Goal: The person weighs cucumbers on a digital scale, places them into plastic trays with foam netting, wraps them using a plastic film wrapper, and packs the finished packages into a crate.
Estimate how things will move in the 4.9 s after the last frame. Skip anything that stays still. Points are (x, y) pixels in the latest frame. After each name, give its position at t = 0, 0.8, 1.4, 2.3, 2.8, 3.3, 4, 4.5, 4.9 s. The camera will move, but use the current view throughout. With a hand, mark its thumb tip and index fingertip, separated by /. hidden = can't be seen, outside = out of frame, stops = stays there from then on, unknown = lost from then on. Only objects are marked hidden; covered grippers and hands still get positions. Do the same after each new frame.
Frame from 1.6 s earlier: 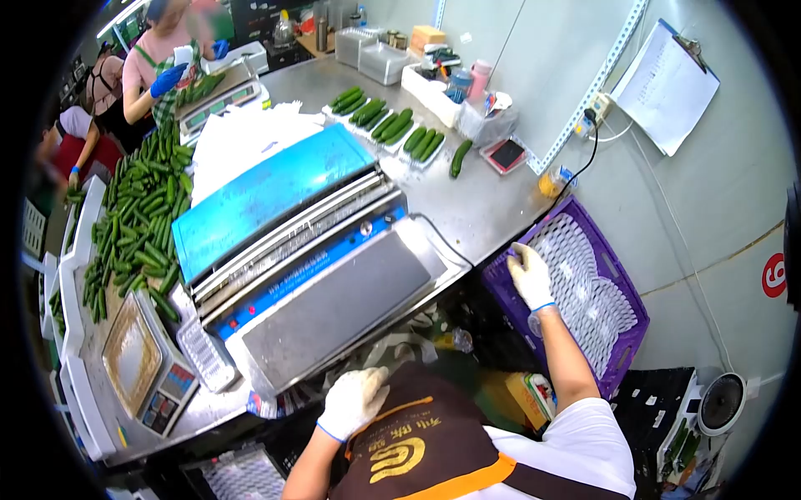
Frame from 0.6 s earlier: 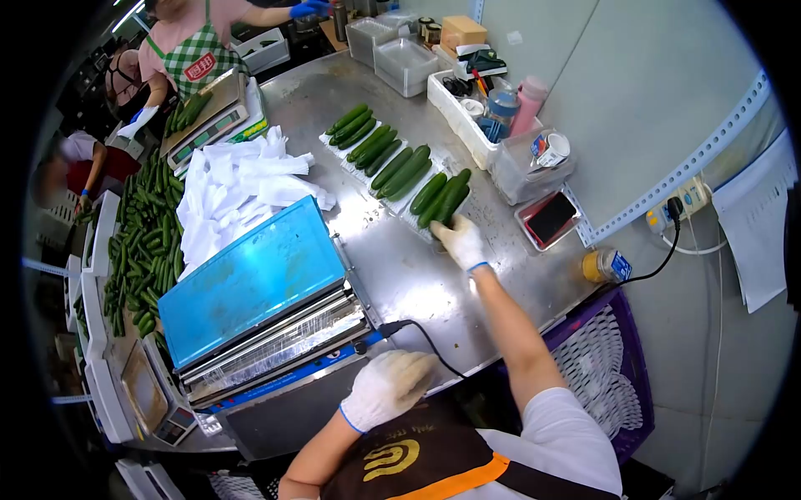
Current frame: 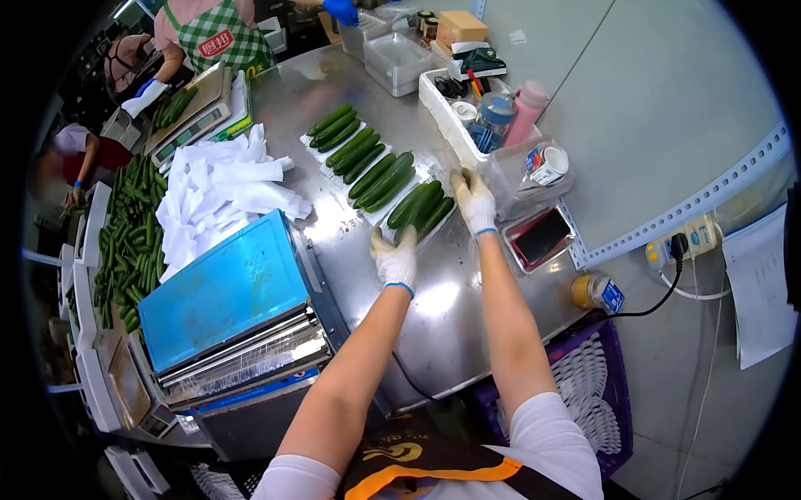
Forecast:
plastic tray of cucumbers: (419, 212) (471, 260) (187, 317) (169, 331) (169, 331) (169, 331) (174, 328) (192, 320) (188, 327)
long green cucumber: (423, 211) (463, 266) (175, 321) (139, 309) (124, 328) (147, 358) (170, 333) (188, 324) (186, 329)
left hand: (410, 229)/(375, 228) (450, 264)/(413, 250) (155, 307)/(160, 298) unknown
right hand: (454, 171)/(463, 172) (506, 245)/(496, 232) (191, 302)/(211, 281) (159, 319)/(165, 290) (149, 332)/(140, 306) (159, 328)/(171, 292) (181, 300)/(197, 276) (198, 283)/(206, 273) (185, 298)/(194, 279)

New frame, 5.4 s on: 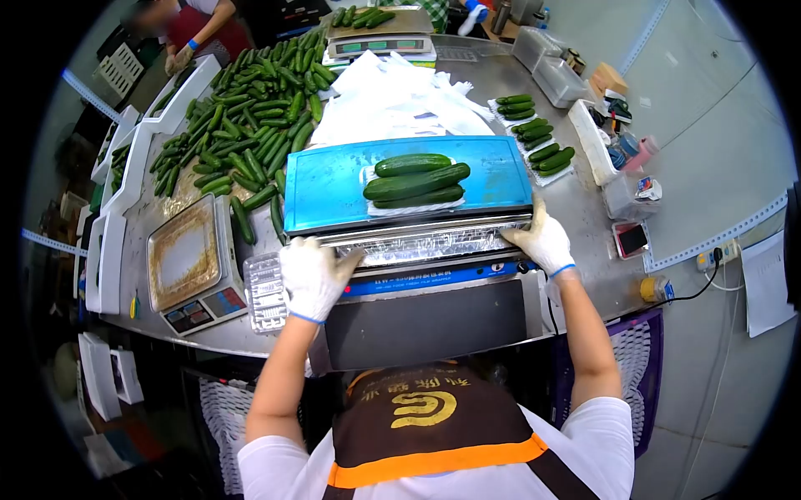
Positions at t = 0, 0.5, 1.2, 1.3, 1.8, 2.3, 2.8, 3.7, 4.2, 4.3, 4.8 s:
plastic tray of cucumbers: (416, 184) (416, 184) (414, 179) (415, 178) (436, 280) (430, 364) (422, 352) (611, 345) (629, 336) (628, 335) (626, 343)
long green cucumber: (417, 182) (417, 182) (415, 177) (417, 180) (437, 280) (430, 378) (420, 364) hidden hidden hidden hidden
clear plastic wrapping film: (428, 246) (442, 270) (418, 192) (419, 195) (431, 263) (426, 250) stops
left hand: (354, 252)/(327, 260) (336, 294)/(323, 317) (378, 200)/(354, 180) (395, 208)/(359, 171) (396, 303)/(369, 267) (384, 341)/(384, 326) (362, 323)/(400, 322) (541, 304)/(549, 306) (540, 308)/(542, 312) (542, 306)/(544, 310) (549, 299)/(552, 302)
right hand: (510, 232)/(539, 195) (549, 256)/(537, 255) (451, 184)/(463, 182) (443, 191)/(463, 177) (485, 284)/(485, 265) (458, 333)/(447, 336) (466, 313)/(448, 309) (617, 362)/(625, 337) (623, 331)/(636, 347) (620, 329)/(634, 345) (650, 330)/(655, 343)

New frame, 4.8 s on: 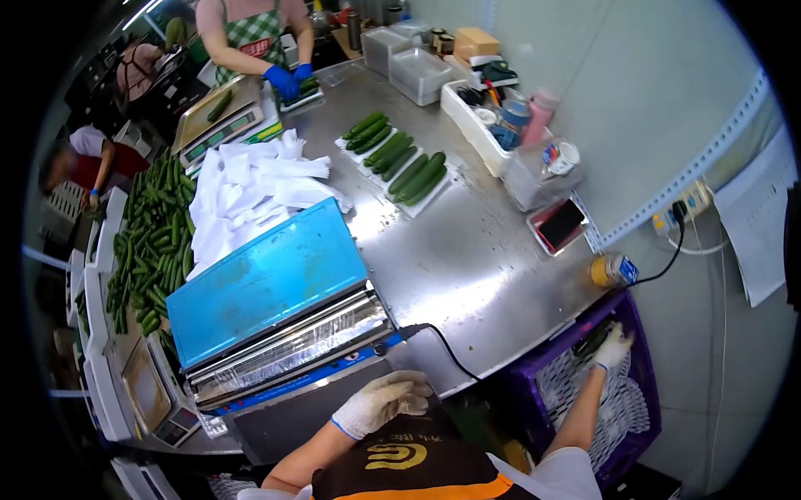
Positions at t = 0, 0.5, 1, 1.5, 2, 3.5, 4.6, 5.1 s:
plastic tray of cucumbers: (418, 180) (418, 183) (460, 249) (496, 310) (505, 303) (222, 315) (211, 323) (211, 323)
long green cucumber: (419, 177) (445, 222) (471, 269) (495, 314) (506, 301) (244, 225) (172, 339) (213, 318)
left hand: (405, 385)/(421, 379) (379, 372)/(396, 362) (420, 367)/(432, 360) (489, 333)/(454, 304) (488, 309)/(464, 285) (184, 310)/(183, 298) (175, 359)/(163, 342) (171, 312)/(174, 297)
right hand: (617, 321)/(630, 329) (428, 192)/(408, 171) (458, 256)/(448, 240) (529, 291)/(539, 271) (535, 282)/(530, 271) (221, 278)/(230, 242) (222, 318)/(209, 294) (244, 273)/(249, 260)

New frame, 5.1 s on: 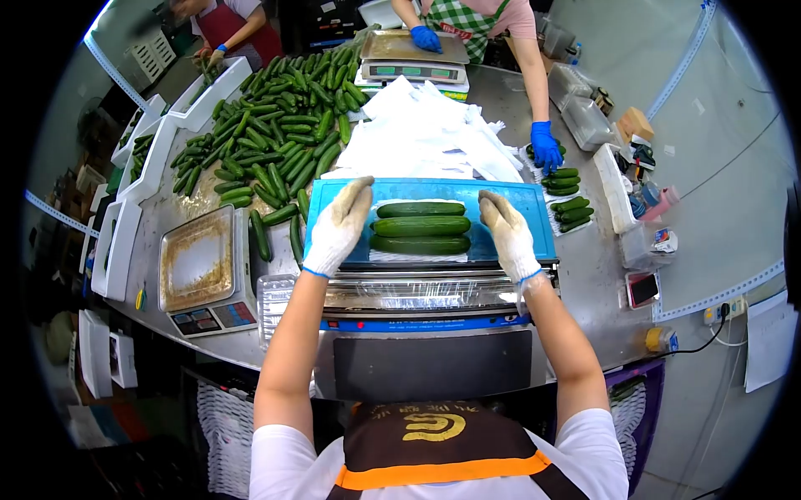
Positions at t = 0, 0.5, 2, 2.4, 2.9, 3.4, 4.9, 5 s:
plastic tray of cucumbers: (421, 230) (443, 230) (439, 229) (442, 232) (445, 376) (444, 407) (596, 401) (591, 396)
long green cucumber: (421, 226) (443, 225) (439, 227) (442, 226) (446, 390) (442, 425) hidden hidden
clear plastic wrapping film: (425, 294) (425, 294) (438, 233) (440, 237) (443, 336) (440, 296) stops
left hand: (370, 195)/(370, 182) (404, 208)/(400, 198) (393, 200)/(378, 200) (422, 240)/(388, 215) (389, 362)/(390, 347) (407, 378)/(419, 353) (554, 384)/(553, 379) (552, 382)/(552, 377)
right hand: (484, 204)/(480, 196) (482, 206)/(482, 194) (484, 196)/(486, 206) (472, 229)/(488, 225) (485, 388)/(491, 362) (423, 379)/(406, 379) (609, 396)/(600, 395) (600, 389)/(600, 402)

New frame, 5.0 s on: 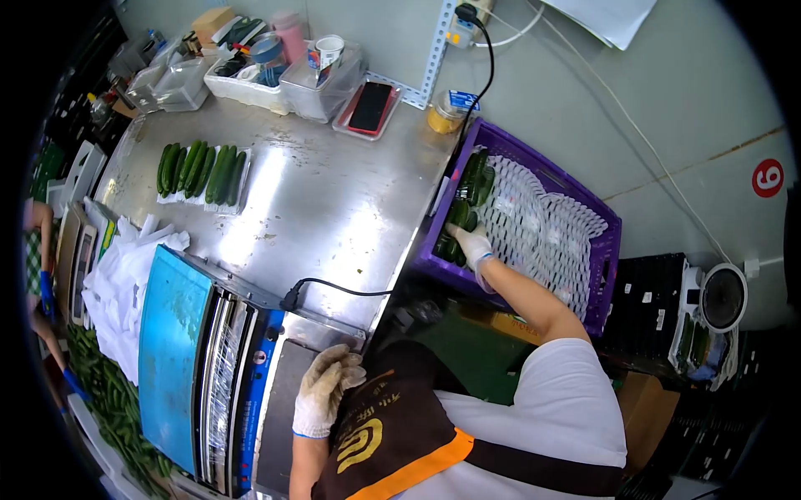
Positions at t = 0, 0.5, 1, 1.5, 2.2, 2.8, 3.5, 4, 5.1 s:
plastic tray of cucumbers: (225, 176) (225, 176) (224, 181) (291, 205) (360, 230) (214, 263) (170, 385) (167, 389) (170, 381)
left hand: (337, 368)/(345, 348) (327, 357)/(335, 340) (285, 360)/(294, 343) (306, 334)/(312, 319) (354, 233)/(315, 238) (195, 310)/(156, 306) (159, 425)/(149, 416) (173, 430)/(147, 423) (150, 409)/(142, 399)
right hand: (449, 227)/(472, 224) (470, 196)/(500, 182) (240, 185)/(207, 173) (290, 215)/(272, 202) (354, 201)/(363, 189) (196, 234)/(200, 205) (144, 386)/(143, 351) (163, 388)/(150, 358) (141, 376)/(139, 363)

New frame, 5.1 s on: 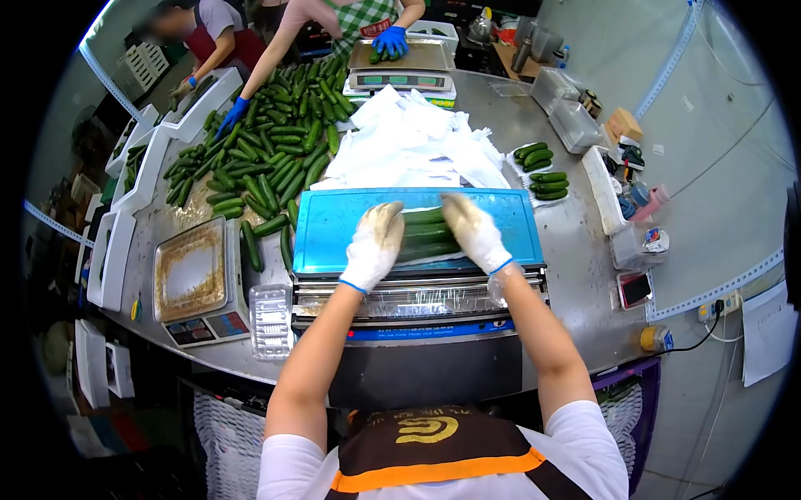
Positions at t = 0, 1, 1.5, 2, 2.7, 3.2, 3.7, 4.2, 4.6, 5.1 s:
plastic tray of cucumbers: (425, 235) (424, 238) (424, 238) (424, 238) (429, 244) (433, 386) (433, 410) (427, 380) (459, 365) (517, 344)
clear plastic wrapping film: (419, 301) (431, 302) (435, 326) (421, 228) (429, 250) (433, 347) (419, 298) stops
left hand: (397, 217)/(395, 202) (353, 300)/(331, 308) (353, 342)/(346, 358) (368, 171)/(368, 177) (412, 246)/(380, 236) (379, 374)/(383, 364) (391, 386)/(398, 363) (373, 362)/(406, 352) (453, 368)/(459, 338) (498, 353)/(490, 323)
right hand: (444, 207)/(444, 199) (522, 290)/(546, 258) (534, 327)/(520, 313) (467, 175)/(462, 173) (463, 238)/(466, 237) (473, 398)/(472, 366) (413, 369)/(402, 369) (470, 357)/(459, 349) (464, 326)/(465, 296) (511, 378)/(545, 329)

